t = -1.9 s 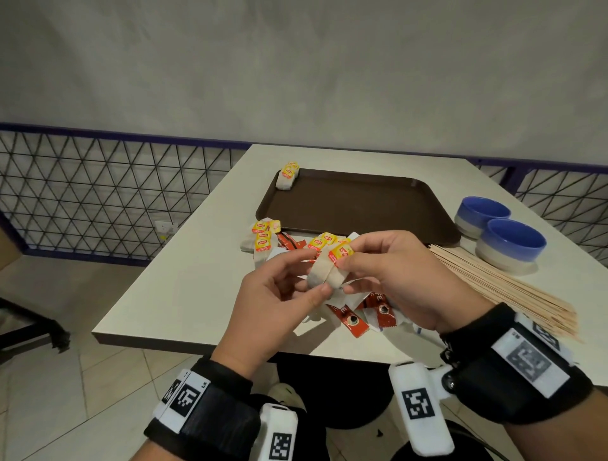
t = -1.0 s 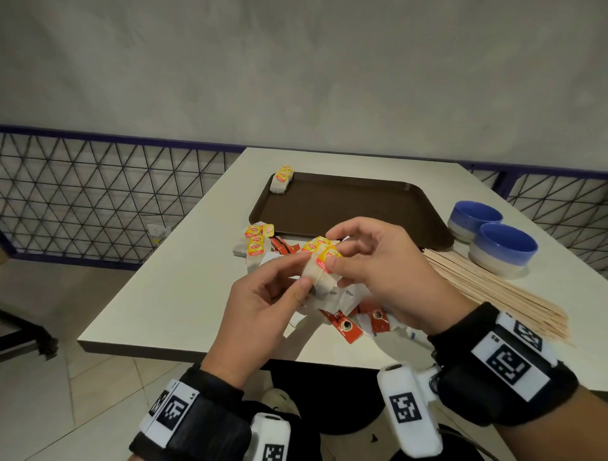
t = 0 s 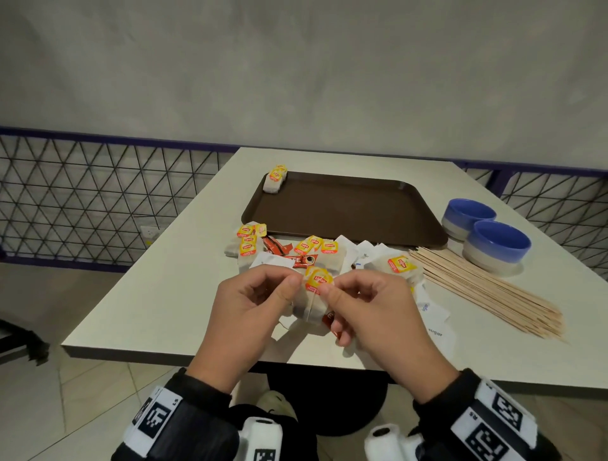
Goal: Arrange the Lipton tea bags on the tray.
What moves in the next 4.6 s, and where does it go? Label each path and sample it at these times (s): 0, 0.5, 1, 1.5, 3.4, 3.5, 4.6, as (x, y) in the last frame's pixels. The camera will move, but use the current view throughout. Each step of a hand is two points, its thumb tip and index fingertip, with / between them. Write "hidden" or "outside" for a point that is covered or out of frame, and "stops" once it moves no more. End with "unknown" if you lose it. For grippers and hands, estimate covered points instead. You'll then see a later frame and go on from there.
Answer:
small stack of Lipton tea bags: (313, 295) (321, 308) (322, 309) (321, 310) hidden hidden (282, 194)
left hand: (295, 281)/(303, 282) (308, 294)/(313, 289) (309, 297)/(313, 280) (311, 299)/(313, 288) unknown
right hand: (321, 284)/(323, 292) (327, 301)/(334, 307) (328, 302)/(333, 306) (327, 296)/(329, 290) unknown

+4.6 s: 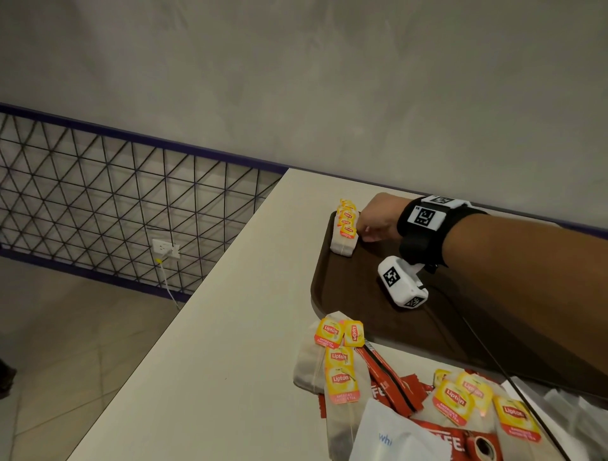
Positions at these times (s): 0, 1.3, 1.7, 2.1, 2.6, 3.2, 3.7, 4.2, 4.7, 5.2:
Lipton tea bag with yellow tag: (523, 438) (523, 438) (523, 438) (523, 438) (522, 448) outside outside outside outside outside

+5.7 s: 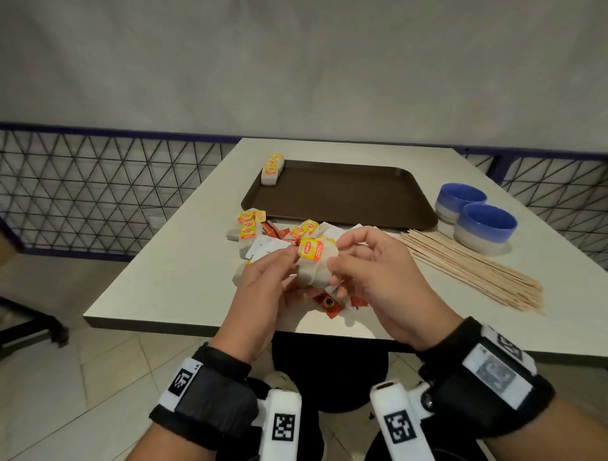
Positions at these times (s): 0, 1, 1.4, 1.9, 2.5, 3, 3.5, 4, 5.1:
Lipton tea bag with yellow tag: (319, 267) (320, 269) (324, 268) (323, 262) (321, 262) (314, 263) (313, 263) (314, 262) (314, 253)
left hand: (294, 251)/(316, 258) (310, 263)/(318, 254) (312, 263)/(317, 262) (307, 260)/(313, 260) (304, 259)/(314, 262) (303, 255)/(315, 258) (300, 253)/(311, 256) (299, 253)/(310, 252) (316, 275)/(306, 248)
right hand: (330, 267)/(336, 250) (314, 245)/(310, 242) (320, 239)/(316, 245) (326, 237)/(321, 240) (323, 238)/(316, 233) (314, 238)/(312, 233) (312, 241)/(312, 238) (326, 246)/(317, 244) (319, 243)/(315, 246)

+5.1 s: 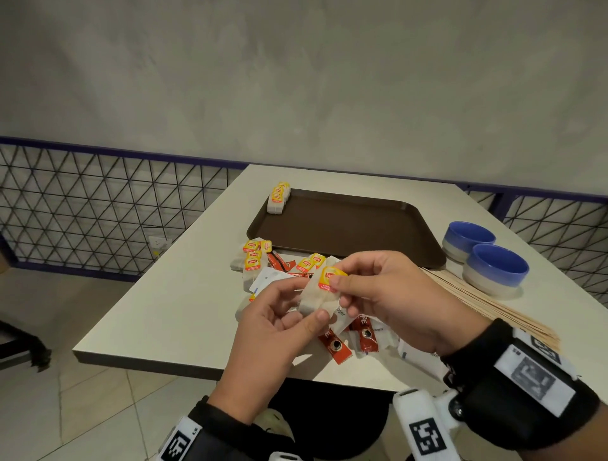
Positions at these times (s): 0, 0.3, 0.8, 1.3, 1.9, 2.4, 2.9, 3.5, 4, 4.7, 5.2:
Lipton tea bag with yellow tag: (321, 291) (317, 289) (291, 198) hidden hidden hidden hidden hidden (267, 206) stops
Lipton tea bag with yellow tag: (324, 293) (318, 291) (291, 199) hidden hidden hidden hidden hidden hidden hidden hidden
pair of Lipton tea bags: (244, 256) (244, 256) (244, 256) (244, 256) (244, 256) (244, 256) (241, 260) (245, 221) (272, 282) (273, 284) (277, 286)
left hand: (326, 317)/(316, 287) (316, 312)/(311, 285) (223, 289)/(220, 292) unknown
right hand: (330, 283)/(325, 285) (322, 282)/(318, 285) (287, 190)/(291, 191) unknown

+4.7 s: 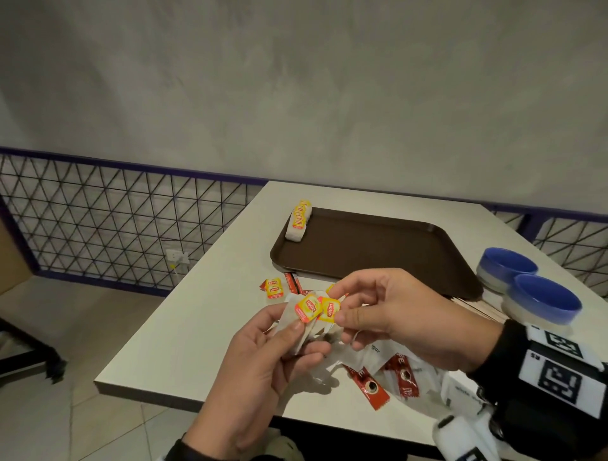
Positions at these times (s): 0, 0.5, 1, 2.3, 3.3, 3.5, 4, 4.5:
pair of Lipton tea bags: (306, 318) (310, 321) (312, 324) (318, 330) (322, 330) (322, 323) (328, 319) (329, 308)
left hand: (303, 327)/(310, 306) (308, 331)/(317, 312) (310, 331)/(318, 310) (318, 339)/(321, 310) (306, 331)/(314, 317) (313, 353)/(317, 313) (317, 344)/(319, 306) (307, 331)/(294, 290)
right hand: (337, 319)/(328, 301) (341, 300)/(326, 302) (342, 306)/(333, 307) (342, 305)/(341, 308) (339, 316)/(335, 294) (344, 311)/(335, 301) (346, 312)/(334, 309) (347, 307)/(337, 306)

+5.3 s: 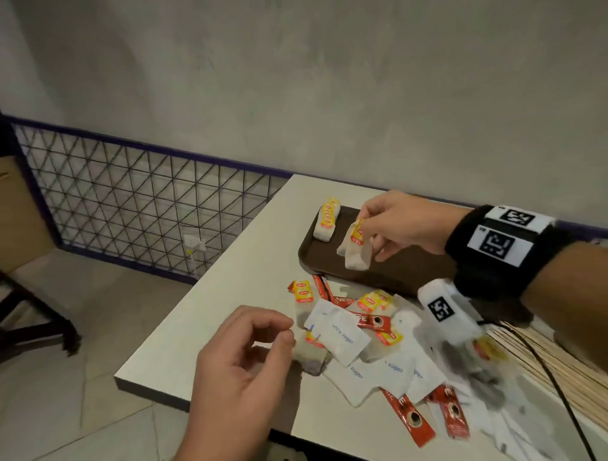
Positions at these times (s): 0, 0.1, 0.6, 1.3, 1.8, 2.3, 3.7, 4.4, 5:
pair of Lipton tea bags: (355, 246) (344, 232) (324, 237) (320, 237) stops
pair of Lipton tea bags: (303, 301) (303, 301) (303, 301) (303, 301) (303, 301) (303, 301) (296, 302) (369, 338) (402, 392)
left hand: (291, 333)/(293, 328) (258, 315)/(262, 312) (253, 324)/(257, 317) (253, 325)/(258, 319) (256, 325)/(262, 316) (265, 330)/(267, 319) (260, 317)/(267, 318) (368, 376)/(341, 318) (370, 380)/(378, 352)
right hand: (361, 232)/(359, 234) (346, 221)/(344, 223) (328, 232)/(328, 234) (322, 251)/(320, 234) (327, 246)/(326, 238) (322, 250)/(321, 248) (294, 293)/(306, 292) (381, 330)/(378, 323) (402, 385)/(402, 374)

